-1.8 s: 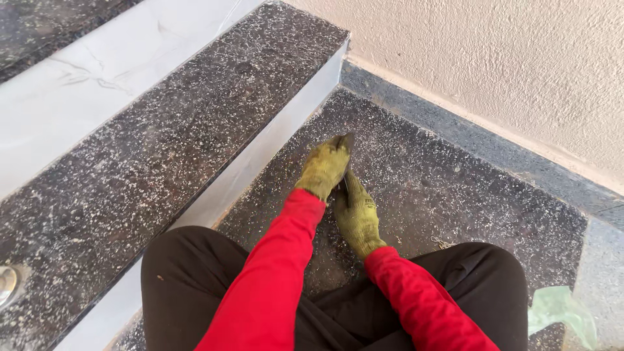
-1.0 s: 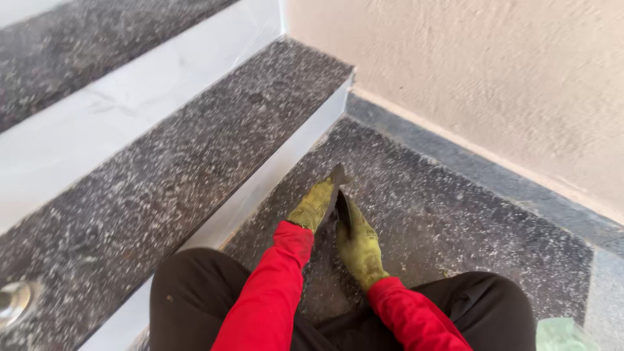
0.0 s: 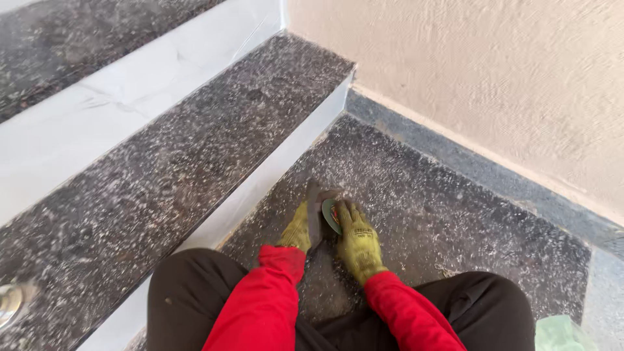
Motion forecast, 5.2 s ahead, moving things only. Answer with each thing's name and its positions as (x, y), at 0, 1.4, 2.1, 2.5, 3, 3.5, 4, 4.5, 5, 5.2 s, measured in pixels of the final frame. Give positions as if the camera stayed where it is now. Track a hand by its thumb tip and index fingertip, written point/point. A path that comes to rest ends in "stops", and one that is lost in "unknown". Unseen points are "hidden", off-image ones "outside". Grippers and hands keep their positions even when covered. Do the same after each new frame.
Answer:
small flat metal blade: (329, 195) (315, 203) (317, 205) (319, 207) (320, 204) (320, 204) (321, 204) (320, 203) (323, 199) (326, 202)
left hand: (314, 177)/(339, 189) (293, 172)/(315, 178) (309, 182)/(326, 180) (292, 181)/(319, 184) (301, 179)/(325, 181) (298, 175)/(326, 177) (296, 175)/(319, 175) (319, 186)/(317, 175) (323, 174)/(329, 175) (323, 175)/(329, 175)
right hand: (346, 234)/(339, 200) (346, 233)/(339, 199) (344, 239)/(330, 201) (353, 236)/(339, 198) (346, 228)/(331, 199) (340, 220)/(330, 195) (346, 219)/(342, 197) (346, 225)/(343, 203) (339, 222)/(338, 200) (340, 222)/(342, 204)

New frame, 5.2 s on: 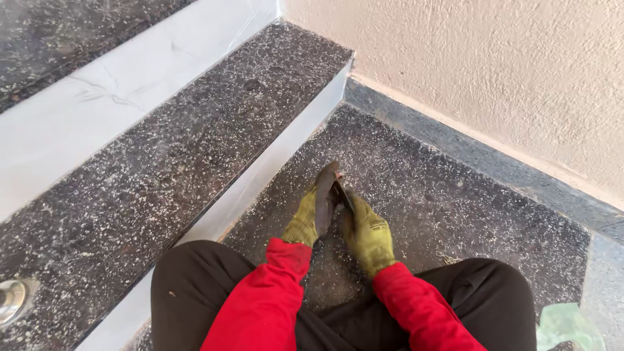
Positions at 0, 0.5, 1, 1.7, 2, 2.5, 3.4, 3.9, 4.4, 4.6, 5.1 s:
green and black abrasive disc: (344, 198) (356, 205) (347, 205) (346, 200) (341, 201) (338, 209) (341, 206) (339, 213) (331, 209) (324, 213) (324, 205)
small flat metal blade: (333, 196) (340, 205) (334, 194) (328, 199) (332, 197) (326, 195) (323, 197) (317, 202) stops
left hand: (331, 168)/(336, 168) (333, 180)/(336, 175) (330, 172)/(336, 172) (329, 176)/(329, 165) (327, 165)/(343, 173) (315, 163)/(326, 161) (298, 167)/(309, 161) (300, 178)/(313, 168) (301, 182)/(316, 170) (302, 176)/(311, 162) (303, 176)/(321, 164)
right hand: (348, 216)/(350, 198) (360, 219)/(363, 201) (352, 223)/(352, 204) (347, 217)/(348, 202) (349, 221)/(349, 205) (355, 227)/(344, 190) (353, 231)/(340, 197) (349, 226)/(341, 205) (351, 225)/(342, 195) (346, 229)/(336, 203) (342, 225)/(326, 191)

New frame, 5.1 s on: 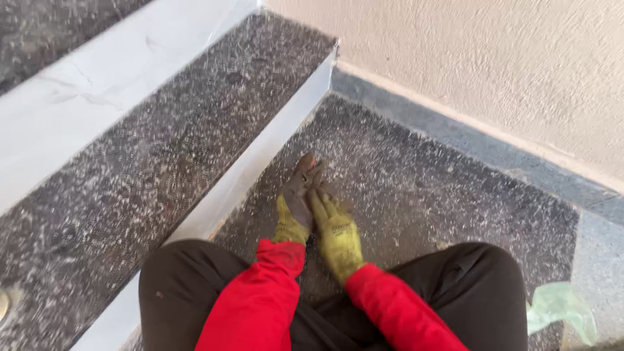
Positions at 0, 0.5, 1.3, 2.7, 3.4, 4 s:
green and black abrasive disc: (314, 201) (310, 206) (304, 214) hidden (343, 200) (333, 208)
small flat metal blade: (303, 195) (306, 195) (307, 197) hidden (326, 200) (323, 203)
left hand: (291, 173)/(308, 160) (302, 180)/(304, 158) (283, 177)/(304, 164) (299, 169)/(316, 173) (317, 199)/(320, 201) (323, 201)/(317, 209)
right hand: (333, 220)/(315, 186) (329, 230)/(308, 195) (329, 228)/(309, 196) (332, 225)/(306, 192) (351, 212)/(344, 186) (354, 208)/(345, 194)

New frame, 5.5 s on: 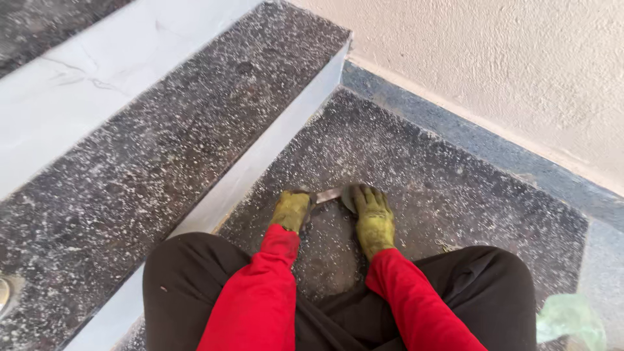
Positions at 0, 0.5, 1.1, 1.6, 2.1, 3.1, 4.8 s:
green and black abrasive disc: (348, 199) (333, 206) (339, 205) (348, 202) (341, 201) (360, 197) (343, 205)
left hand: (313, 195)/(312, 198) (309, 192)/(312, 196) (306, 186)/(311, 194) (314, 170)/(314, 180) (315, 172)/(315, 171) (348, 165)/(344, 174) unknown
right hand: (370, 211)/(351, 185) (353, 221)/(333, 193) (346, 219)/(336, 191) (355, 218)/(343, 184) (354, 222)/(338, 185) (353, 207)/(358, 183) (343, 211)/(346, 198)

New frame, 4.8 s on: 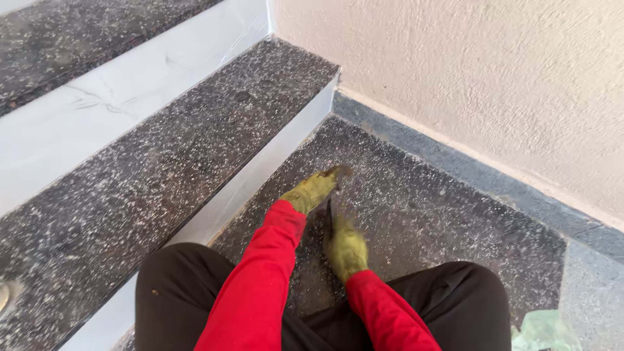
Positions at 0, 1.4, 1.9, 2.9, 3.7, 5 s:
green and black abrasive disc: (330, 216) (328, 218) (334, 215) (340, 211) (349, 197) (332, 209)
right hand: (330, 222)/(332, 210) (333, 225)/(338, 201) (330, 223)/(334, 210) (334, 226)/(338, 216) (338, 220)/(344, 222) (330, 228)/(334, 228)

